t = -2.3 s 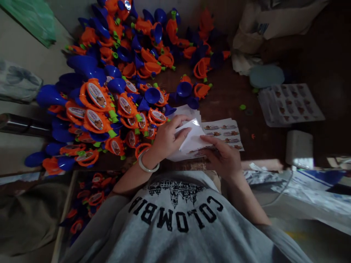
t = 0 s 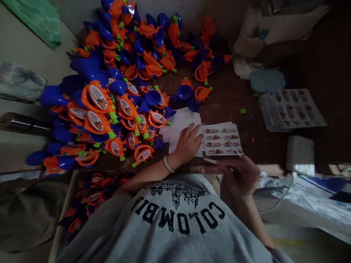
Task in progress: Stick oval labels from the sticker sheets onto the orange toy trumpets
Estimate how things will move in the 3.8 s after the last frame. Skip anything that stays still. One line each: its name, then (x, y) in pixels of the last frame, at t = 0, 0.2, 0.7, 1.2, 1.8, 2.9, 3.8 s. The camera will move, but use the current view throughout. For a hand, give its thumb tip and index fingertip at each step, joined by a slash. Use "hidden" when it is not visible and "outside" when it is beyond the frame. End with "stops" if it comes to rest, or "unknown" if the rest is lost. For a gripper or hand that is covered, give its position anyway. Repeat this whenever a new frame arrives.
white sticker backing sheet: (185, 136) (176, 122) stops
orange toy trumpet with blue bell: (201, 95) (201, 95) (201, 94) (195, 153) (183, 140) (178, 140) (167, 138)
oval picture label: (235, 149) (238, 117) (212, 78) (229, 102) (239, 94) (222, 106) (211, 110)
oval picture label: (211, 161) (212, 130) hidden hidden (211, 104) (198, 121) (178, 141)
left hand: (200, 141)/(202, 135) (200, 156)/(196, 138) (195, 143)/(193, 128) (198, 146)/(206, 136) (198, 148)/(197, 133) (193, 144)/(186, 130) (180, 150)/(173, 126)
right hand: (220, 165)/(245, 154) (216, 139)/(245, 121) (199, 100)/(210, 81) (193, 146)/(232, 118) (203, 130)/(242, 96) (184, 140)/(220, 112) (187, 137)/(219, 111)

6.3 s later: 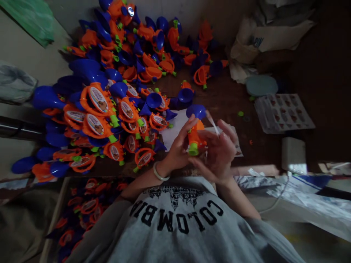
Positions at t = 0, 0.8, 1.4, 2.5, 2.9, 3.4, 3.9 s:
orange toy trumpet with blue bell: (196, 134) (200, 133) (200, 131) (108, 153) (113, 153) (106, 149) (103, 156)
heap of labelled toy trumpets: (105, 117) (105, 117) (105, 117) (105, 117) (105, 117) (93, 111) (99, 115)
left hand: (205, 151)/(196, 120) (197, 150)/(198, 121) (197, 143)/(196, 122) (137, 164)/(116, 157) (140, 163)/(125, 152) (129, 159)/(118, 149) (131, 163)/(107, 158)

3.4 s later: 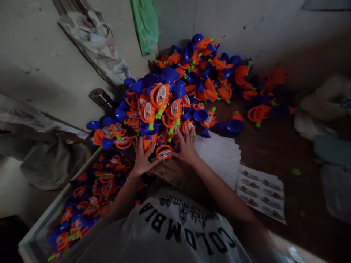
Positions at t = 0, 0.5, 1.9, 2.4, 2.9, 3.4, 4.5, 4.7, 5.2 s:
orange toy trumpet with blue bell: (149, 140) (145, 146) stops
orange toy trumpet with blue bell: (236, 123) (236, 123) (249, 133) (247, 143) stops
bunch of unlabelled toy trumpets: (215, 75) (215, 75) (215, 75) (215, 75) (219, 80) (219, 81) (259, 96) (259, 95) (263, 99)
left hand: (159, 157)/(156, 144) (161, 161)/(151, 148) (225, 135)/(224, 128) (217, 137)/(216, 131) (218, 137)/(217, 134) (218, 138)/(216, 136) (219, 138)/(216, 134) (220, 140)/(217, 134) (227, 174)/(229, 167)
right hand: (167, 153)/(177, 128) (194, 165)/(201, 146) (260, 145)/(246, 136) (261, 95)/(273, 87) (232, 88)/(232, 86) (200, 83)/(194, 83) (264, 109)/(255, 106) (278, 126)/(269, 110) (251, 204)/(245, 193)

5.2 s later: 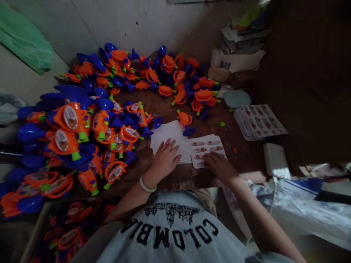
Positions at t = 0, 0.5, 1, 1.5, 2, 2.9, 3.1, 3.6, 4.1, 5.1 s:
orange toy trumpet with blue bell: (185, 121) (185, 121) (185, 121) (185, 121) (185, 121) (185, 121) (185, 121) (185, 121) (185, 121) (173, 157)
sheet of oval stickers: (207, 150) (207, 150) (209, 153) (189, 154) (176, 157) (177, 153) (172, 155) (170, 155) (174, 150) (165, 141)
oval picture label: hidden hidden hidden hidden hidden (171, 162) (166, 203) (187, 140) hidden (203, 122)
oval picture label: hidden hidden hidden hidden hidden hidden hidden (173, 156) (191, 158) (179, 163)
left hand: (178, 155)/(178, 148) (181, 170)/(182, 157) (182, 157)/(179, 147) (182, 160)/(182, 151) (169, 159)/(165, 156) (169, 160)/(170, 156) (159, 150)/(160, 150) (167, 153)/(167, 155) (165, 144)/(167, 143) unknown
right hand: (208, 166)/(201, 160) (211, 167)/(204, 163) (224, 158)/(217, 157) (205, 168)/(205, 151) (189, 154)/(188, 154) (176, 168)/(171, 174) (176, 194)/(172, 198) (180, 159)/(181, 148) (186, 155)/(187, 142) (186, 153)/(209, 126)

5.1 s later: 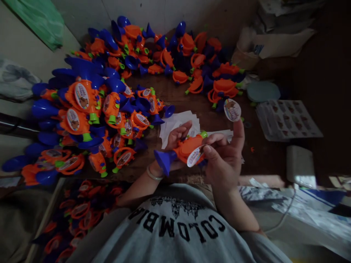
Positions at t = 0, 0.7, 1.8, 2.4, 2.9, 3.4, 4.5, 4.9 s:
orange toy trumpet with blue bell: (184, 149) (187, 141) (184, 140) (182, 140) (174, 140) (175, 136) stops
oval picture label: (232, 110) (246, 112) (254, 121) (247, 113) (243, 107) (207, 117) (180, 142) (180, 143)
oval picture label: (195, 156) (192, 145) (189, 145) (186, 145) (182, 143) hidden hidden hidden
right hand: (204, 146)/(239, 116) (201, 142)/(245, 123) (202, 141)/(245, 126) (197, 137)/(237, 118) (200, 132)/(237, 111) (175, 151)/(198, 132) (187, 139)/(195, 138) (187, 139)/(195, 138)

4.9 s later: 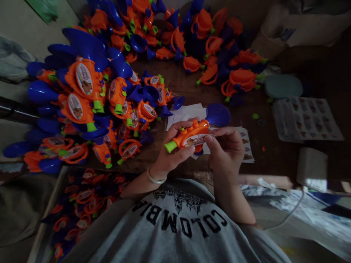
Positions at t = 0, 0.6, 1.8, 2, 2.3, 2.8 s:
orange toy trumpet with blue bell: (196, 134) (195, 134) (164, 97) stops
sheet of oval stickers: hidden hidden (191, 135) (195, 131) (192, 148) (188, 146)
left hand: (193, 151)/(190, 125) (194, 150)/(192, 129) (185, 116)/(186, 102) (192, 132)/(189, 110) (192, 147)/(180, 123) (185, 150)/(178, 128)
right hand: (204, 136)/(212, 135) (201, 134)/(208, 135) (196, 139)/(205, 122) (208, 130)/(213, 120) (207, 133)/(213, 122) (199, 141)/(202, 129)

